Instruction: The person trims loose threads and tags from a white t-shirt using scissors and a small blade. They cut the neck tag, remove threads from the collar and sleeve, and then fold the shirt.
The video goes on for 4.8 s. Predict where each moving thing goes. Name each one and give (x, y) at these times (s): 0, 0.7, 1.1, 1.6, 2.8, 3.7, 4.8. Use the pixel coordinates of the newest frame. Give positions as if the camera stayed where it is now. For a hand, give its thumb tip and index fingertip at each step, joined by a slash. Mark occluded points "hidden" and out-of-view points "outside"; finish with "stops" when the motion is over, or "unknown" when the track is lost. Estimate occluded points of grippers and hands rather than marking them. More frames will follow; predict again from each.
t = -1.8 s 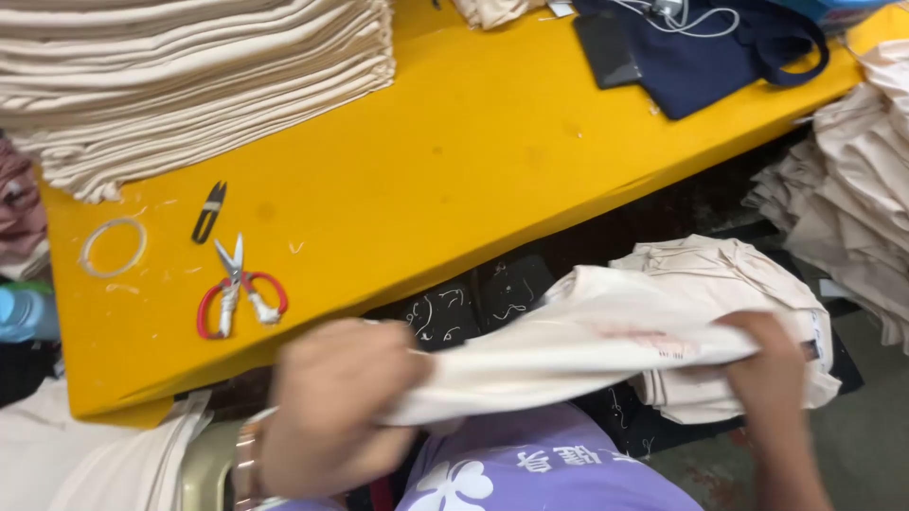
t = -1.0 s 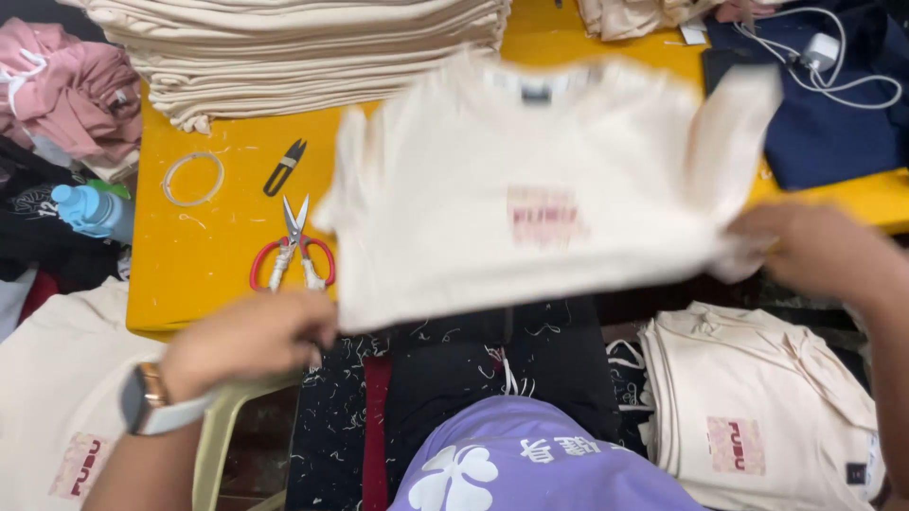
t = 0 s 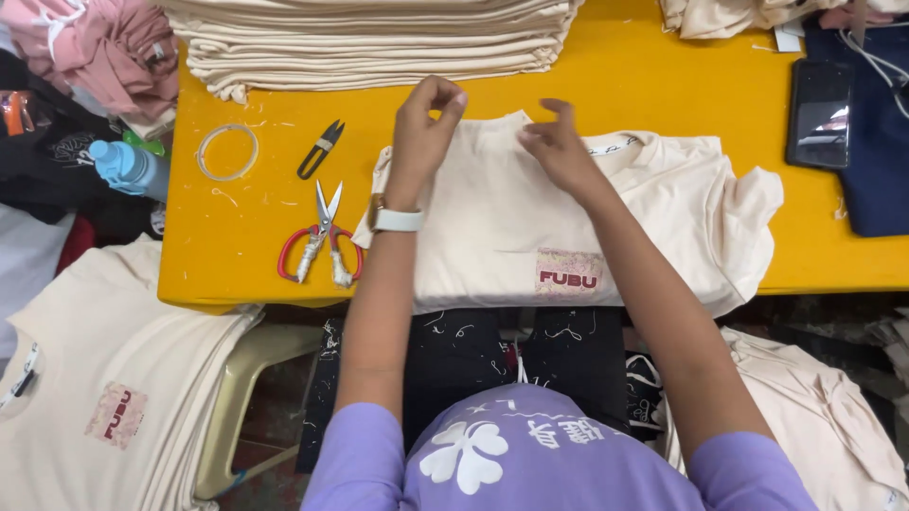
left hand: (465, 98)/(463, 93) (461, 126)/(473, 131) (423, 114)/(452, 126) (418, 112)/(447, 123) (475, 248)/(459, 234) (438, 228)/(429, 239) (451, 229)/(450, 216)
right hand: (521, 134)/(544, 102) (524, 198)/(556, 129) (532, 198)/(564, 130) (527, 196)/(558, 125) (695, 244)/(709, 255) (678, 253)/(708, 261) (686, 235)/(685, 228)

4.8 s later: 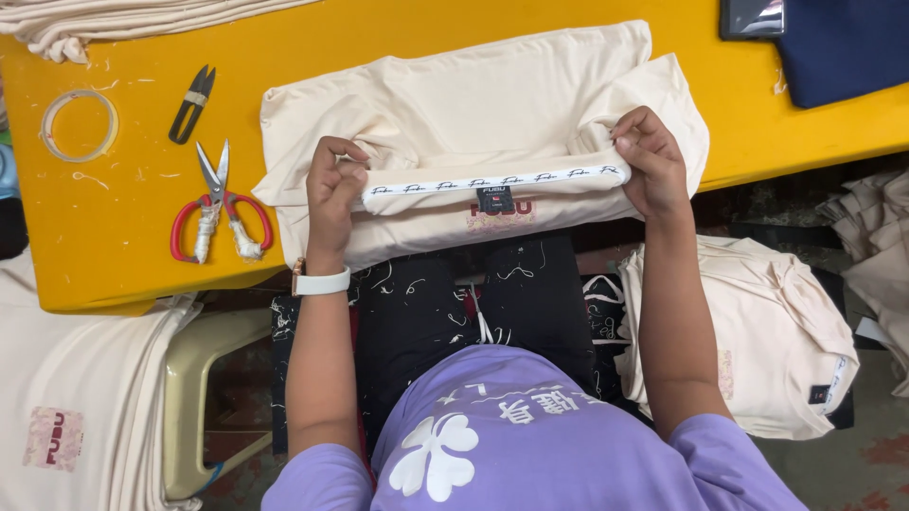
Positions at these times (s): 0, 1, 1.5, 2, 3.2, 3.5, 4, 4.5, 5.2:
black thread snips: (192, 104) (192, 104) (192, 104) (192, 104) (450, 183) (452, 185) (424, 158) (525, 165) (511, 162)
left hand: (360, 173)/(358, 157) (369, 183)/(383, 169) (366, 183)/(378, 171) (344, 166)/(349, 139) (457, 191)/(447, 178) (459, 191)/(446, 181) (437, 171)/(428, 147) (525, 189)/(522, 161) (514, 182)/(510, 161)
right hand: (621, 138)/(619, 130) (480, 224)/(484, 192) (497, 181)/(488, 175) (486, 174)/(483, 165) (484, 171)/(485, 166) (484, 171)/(484, 167) (605, 140)/(598, 134) (567, 184)/(570, 155) (554, 175)/(561, 173)

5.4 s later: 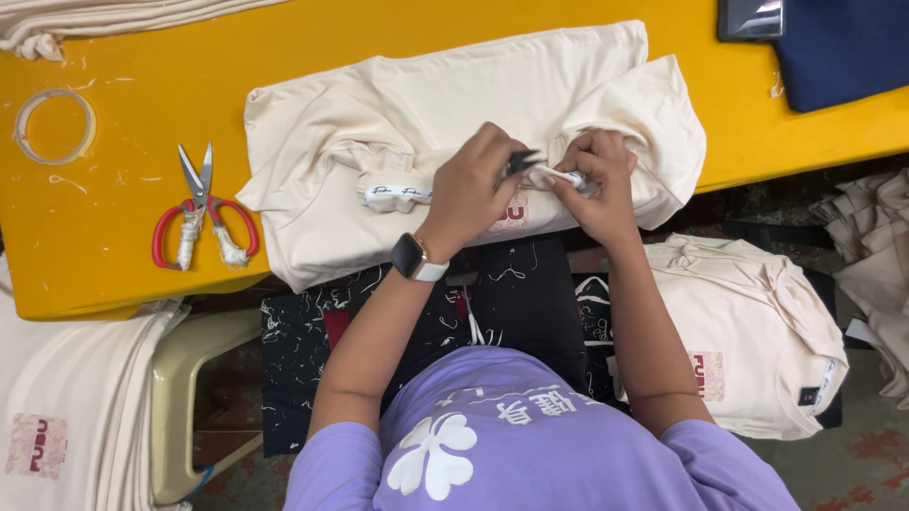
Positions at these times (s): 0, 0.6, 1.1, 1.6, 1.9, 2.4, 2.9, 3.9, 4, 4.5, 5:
black thread snips: (514, 163) (535, 154) (519, 170) (509, 171) (523, 171) (523, 165) (529, 159) (512, 155) (512, 152) (530, 161) (518, 150)
left hand: (522, 170)/(522, 158) (518, 159)/(537, 156) (525, 189)/(516, 166) (507, 190)/(510, 165) (528, 178)/(518, 163) (528, 176)/(519, 164) (530, 173)/(518, 159) (531, 168)/(506, 156) stops
right hand: (544, 178)/(555, 176) (544, 183)/(557, 181) (535, 197)/(552, 182) (549, 165)/(551, 168) (551, 160)/(558, 166) (677, 84)/(658, 109) (701, 5)/outside (551, 168)/(562, 165) (549, 172)/(559, 167) (545, 177)/(549, 172) (544, 173)/(549, 169)

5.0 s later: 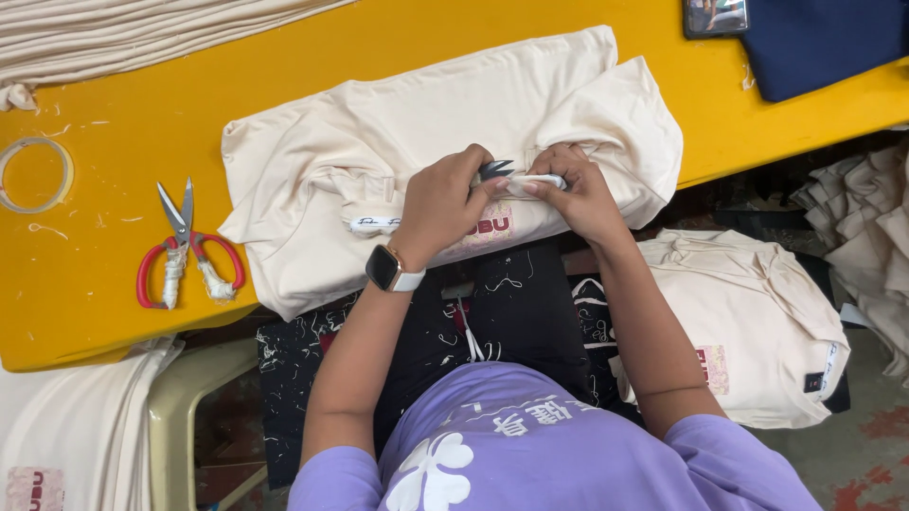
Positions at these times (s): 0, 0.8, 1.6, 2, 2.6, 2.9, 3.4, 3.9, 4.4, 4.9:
cream FUBU t-shirt: (447, 163) (446, 170) (439, 177) (442, 175) (427, 164) (427, 158) (428, 154) (424, 169) (444, 176) (443, 175)
black thread snips: (490, 170) (519, 173) (526, 168) (529, 173) (543, 168) (534, 164) (543, 164) (542, 173) (487, 161) (501, 163)
left hand: (501, 183)/(489, 169) (492, 172)/(512, 171) (491, 160)/(508, 159) (501, 168)/(512, 168) (495, 181)/(510, 165) (491, 177)/(505, 160) (500, 177)/(509, 163) (503, 178)/(508, 166) (489, 173)/(492, 161) (499, 178)/(507, 167)
right hand: (522, 187)/(527, 183) (523, 186)/(525, 183) (520, 181)/(521, 179) (521, 180)/(523, 179) (517, 179)/(521, 168) (518, 177)/(521, 173) (521, 178)/(520, 173) (516, 183)/(517, 166) (515, 188)/(516, 181) (515, 188)/(516, 182)

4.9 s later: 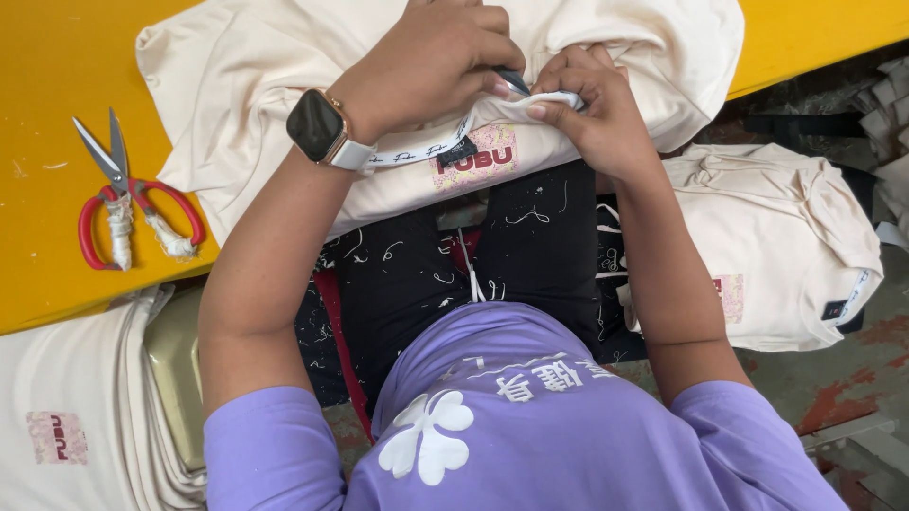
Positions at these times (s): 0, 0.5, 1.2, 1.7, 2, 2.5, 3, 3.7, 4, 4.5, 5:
cream FUBU t-shirt: (433, 92) (445, 89) (434, 83) (441, 78) (439, 87) (440, 90) (434, 93) (403, 117) (403, 132) stops
black thread snips: (508, 78) (506, 82) (501, 88) (498, 123) (496, 144) (480, 87) outside (26, 107) stops
right hand: (526, 107)/(528, 99) (524, 102)/(530, 96) (527, 106)/(530, 94) (528, 103)/(531, 92) (538, 101)/(532, 95) (529, 103)/(541, 103) (536, 124)/(523, 100) (584, 105)/(589, 95) (578, 159)/(593, 106) (549, 234)/(518, 230) (514, 221)/(510, 213)

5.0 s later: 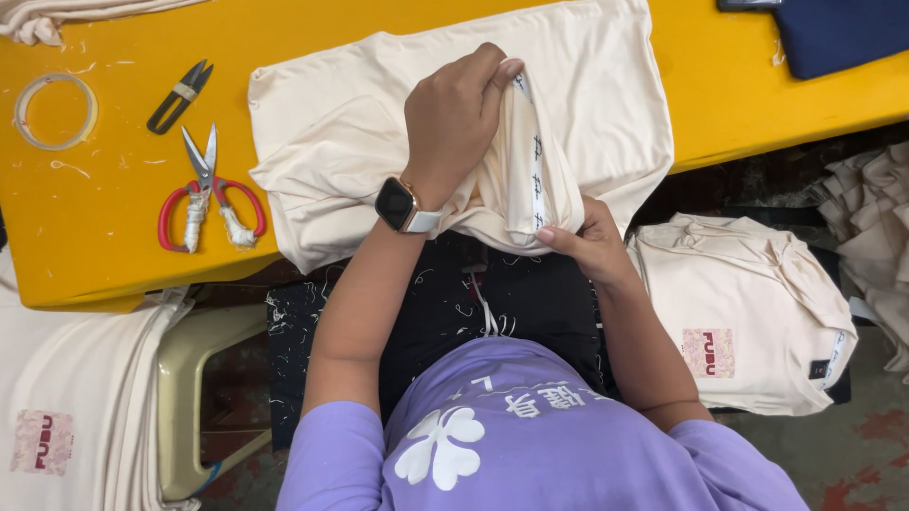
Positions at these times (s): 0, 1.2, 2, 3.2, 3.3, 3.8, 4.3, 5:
black thread snips: (180, 97) (180, 97) (193, 77) (473, 174) (478, 177) (514, 182) (515, 179) (493, 170)
left hand: (513, 64)/(493, 92) (503, 196)/(492, 197) (228, 79)/(170, 80) (484, 186)/(467, 169) (494, 190)/(473, 163) (522, 194)/(510, 156) (509, 187)/(506, 163) (493, 180)/(507, 164)
right hand: (542, 227)/(537, 223) (518, 202)/(524, 191) (523, 166)/(535, 150) (517, 168)/(528, 149) (518, 174)/(530, 155) (523, 187)/(531, 167) (517, 190)/(525, 174) (505, 184)/(517, 166)

